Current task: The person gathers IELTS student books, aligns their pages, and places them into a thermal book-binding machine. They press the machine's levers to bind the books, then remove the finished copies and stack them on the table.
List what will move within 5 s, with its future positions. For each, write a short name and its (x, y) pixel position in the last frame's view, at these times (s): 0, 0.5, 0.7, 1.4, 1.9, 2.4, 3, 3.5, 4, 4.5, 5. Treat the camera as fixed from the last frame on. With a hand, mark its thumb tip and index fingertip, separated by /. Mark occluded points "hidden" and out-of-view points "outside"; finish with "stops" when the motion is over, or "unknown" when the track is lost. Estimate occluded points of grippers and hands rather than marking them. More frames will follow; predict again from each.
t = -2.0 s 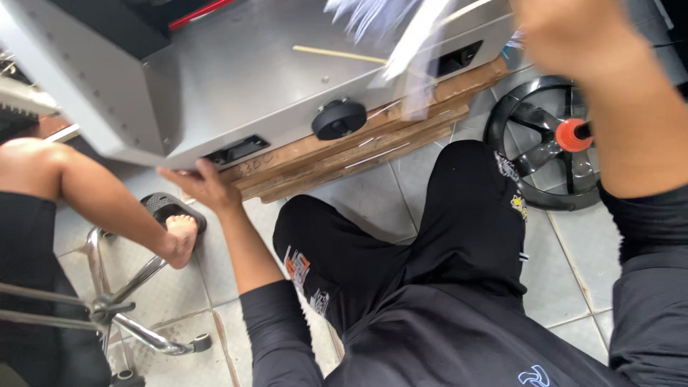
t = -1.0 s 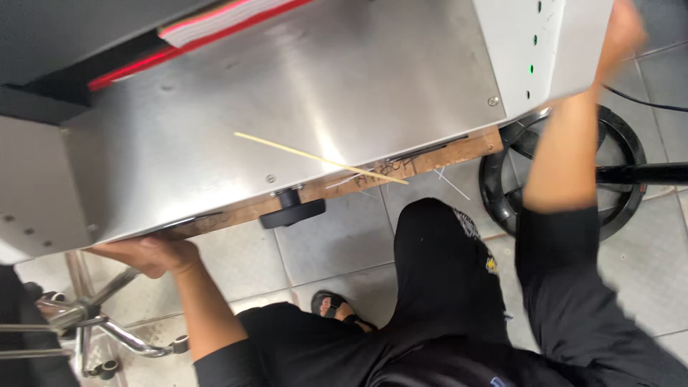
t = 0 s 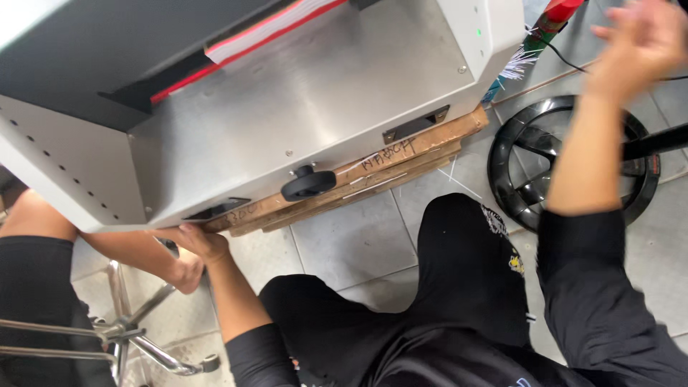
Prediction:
yellow IELTS books: (269, 29) (269, 29) (269, 29) (269, 7) (259, 16) (254, 20) (247, 48) (258, 121) (240, 120) hidden hidden
left hand: (187, 225)/(144, 216) (181, 131)/(173, 161) (221, 67)/(188, 93) (226, 41)/(204, 60) (210, 46)/(186, 69) (209, 67)/(196, 47) (216, 94)/(201, 84) (239, 190)/(199, 150) (296, 189)/(249, 132) (105, 247)/(89, 202) unknown
right hand: outside (574, 48)/(590, 29) (490, 99)/(495, 96) (367, 41)/outside (336, 31)/outside (333, 29)/outside (353, 67)/(334, 20) (378, 147)/(363, 110) (350, 114)/(335, 120) (364, 50)/outside (50, 379)/outside

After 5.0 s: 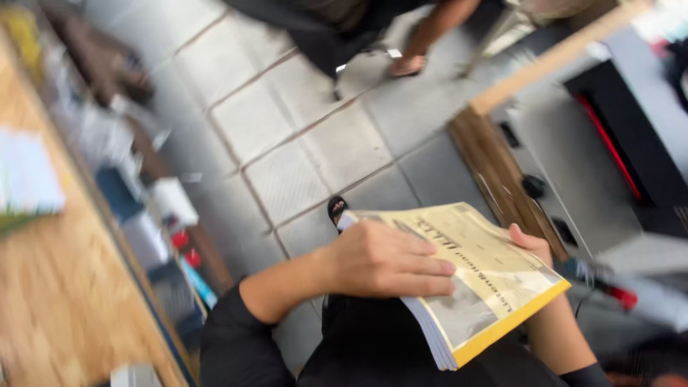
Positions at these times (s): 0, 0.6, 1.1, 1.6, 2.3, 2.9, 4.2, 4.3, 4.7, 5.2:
yellow IELTS books: (468, 279) (120, 157) (16, 26) outside outside stops
left hand: (431, 283)/(452, 285) (70, 207)/(71, 203) (63, 220)/(55, 225) (37, 208)/(25, 228) (0, 210)/(29, 230) (3, 201)/(36, 204) (37, 187)/(25, 197) (43, 188)/(30, 196) (48, 200)/(62, 203) (62, 217)/(63, 223)
right hand: (515, 224)/(471, 233) (217, 117)/(196, 79) (75, 13)/outside (10, 42)/outside (0, 76)/outside (13, 126)/outside (29, 119)/(16, 113) (33, 119)/(13, 110) (76, 120)/(81, 108) (74, 180)/(74, 167)

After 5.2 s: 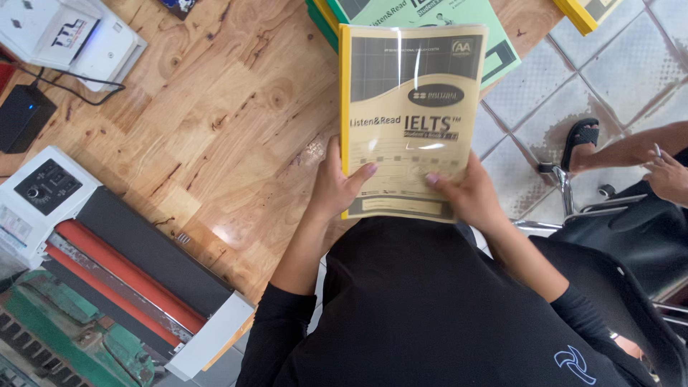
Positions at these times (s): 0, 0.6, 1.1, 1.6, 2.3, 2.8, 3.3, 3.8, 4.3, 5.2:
yellow IELTS books: (411, 124) (352, 195) (356, 184) (407, 199) outside outside outside outside outside outside
left hand: (377, 165)/(356, 139) (316, 180)/(306, 174) (322, 172)/(318, 170) (350, 179)/(347, 176) outside outside outside (472, 384)/(484, 364) (416, 386)/(409, 373) outside
right hand: (432, 179)/(441, 152) (372, 182)/(368, 161) (377, 168)/(369, 157) (420, 188)/(414, 175) outside outside outside outside outside outside

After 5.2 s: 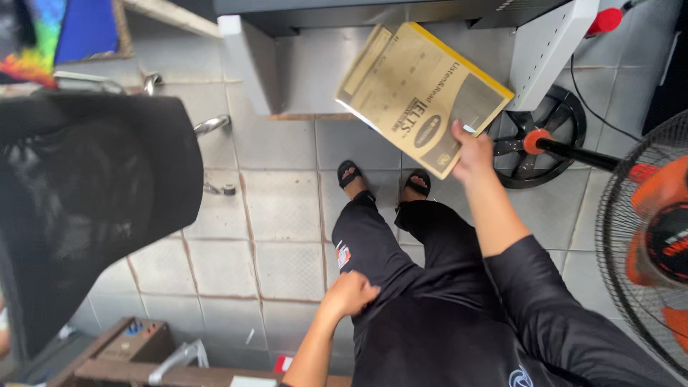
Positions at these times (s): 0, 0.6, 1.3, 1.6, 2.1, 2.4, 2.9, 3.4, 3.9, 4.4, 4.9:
yellow IELTS books: (425, 99) (405, 85) (421, 82) (424, 82) (425, 53) (424, 20) outside (425, 10) (401, 34) (401, 34) hidden
left hand: (377, 289)/(364, 299) (370, 138)/(358, 117) (359, 107)/(350, 83) (359, 95)/(356, 83) (366, 58)/(365, 46) (365, 12)/(359, 5) outside outside (363, 9)/(348, 10) (292, 108)/(238, 92) (308, 94)/(261, 78)
right hand: (455, 122)/(455, 115) (424, 147)/(420, 131) (448, 102)/(454, 92) (450, 95)/(455, 82) (461, 48)/(473, 37) (465, 0)/(487, 0) outside outside/(497, 8) (488, 104)/(497, 106) (477, 91)/(541, 71) (482, 86)/(550, 71)

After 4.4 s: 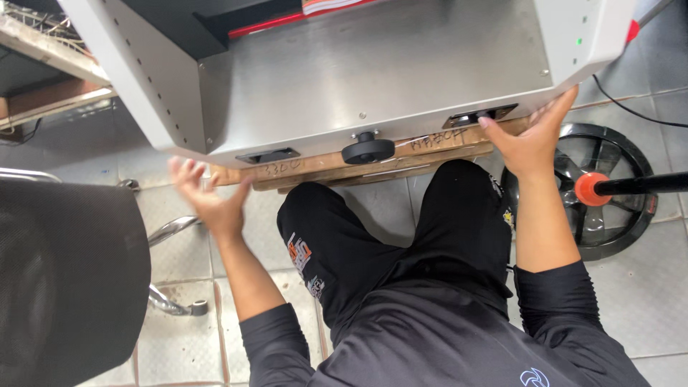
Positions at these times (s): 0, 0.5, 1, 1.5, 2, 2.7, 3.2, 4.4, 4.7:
left hand: (251, 179)/(180, 164) (268, 157)/(207, 143) (268, 156)/(208, 142) (267, 153)/(208, 144) stops

